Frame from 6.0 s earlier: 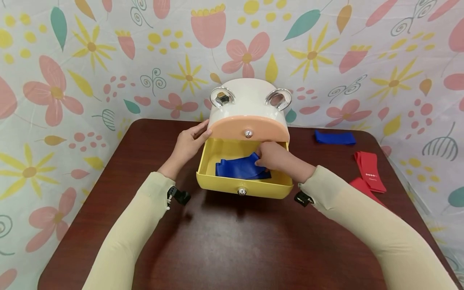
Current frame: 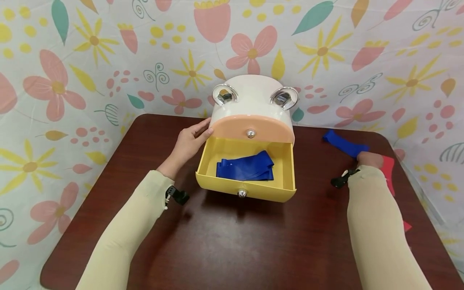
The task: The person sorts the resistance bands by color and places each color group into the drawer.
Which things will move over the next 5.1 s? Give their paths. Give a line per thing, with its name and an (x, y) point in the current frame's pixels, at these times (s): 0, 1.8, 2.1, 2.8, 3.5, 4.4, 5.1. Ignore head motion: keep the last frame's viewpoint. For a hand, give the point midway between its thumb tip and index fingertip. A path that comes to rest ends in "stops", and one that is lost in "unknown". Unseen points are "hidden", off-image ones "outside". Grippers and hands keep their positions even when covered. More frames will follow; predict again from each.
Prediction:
blue resistance band: hidden (376, 147) (364, 147) (335, 155) (270, 151) (225, 159) (231, 164)

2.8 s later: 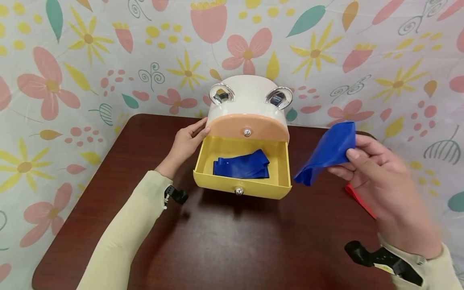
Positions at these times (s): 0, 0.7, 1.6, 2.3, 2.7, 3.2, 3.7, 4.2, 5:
blue resistance band: (330, 151) (268, 148) (222, 158) (228, 162) (229, 163) (231, 163) stops
right hand: (351, 145) (286, 139) (241, 148) (260, 154) (261, 156) (259, 155) (267, 149) (260, 194) (246, 191)

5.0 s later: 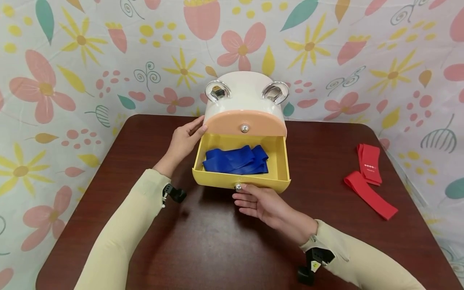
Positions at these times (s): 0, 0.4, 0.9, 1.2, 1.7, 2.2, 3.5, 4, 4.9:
yellow drawer: (241, 167) (242, 166) (243, 161) (243, 161) (243, 161) (244, 161) (247, 158) (247, 155) (247, 145)
left hand: (213, 121) (213, 121) (215, 119) (218, 119) (217, 117) (218, 119) (224, 113) stops
right hand: (245, 187) (248, 185) (249, 179) (250, 179) (249, 179) (251, 179) (253, 176) (253, 169) (253, 148)

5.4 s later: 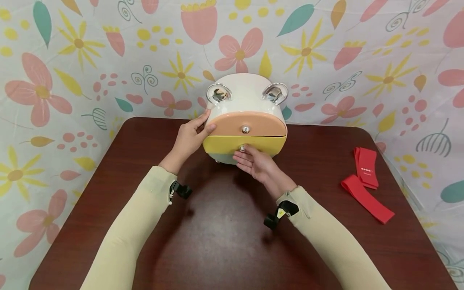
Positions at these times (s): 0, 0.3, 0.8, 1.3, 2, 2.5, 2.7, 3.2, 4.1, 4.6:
pale green drawer: (228, 159) (228, 159) (228, 159) (241, 160) (239, 159) (238, 163) (239, 165) (241, 166) (240, 175) (238, 181)
right hand: (250, 147) (249, 149) (251, 165) (248, 160) (246, 162) (246, 167) (245, 170) (245, 174) (246, 196) (244, 208)

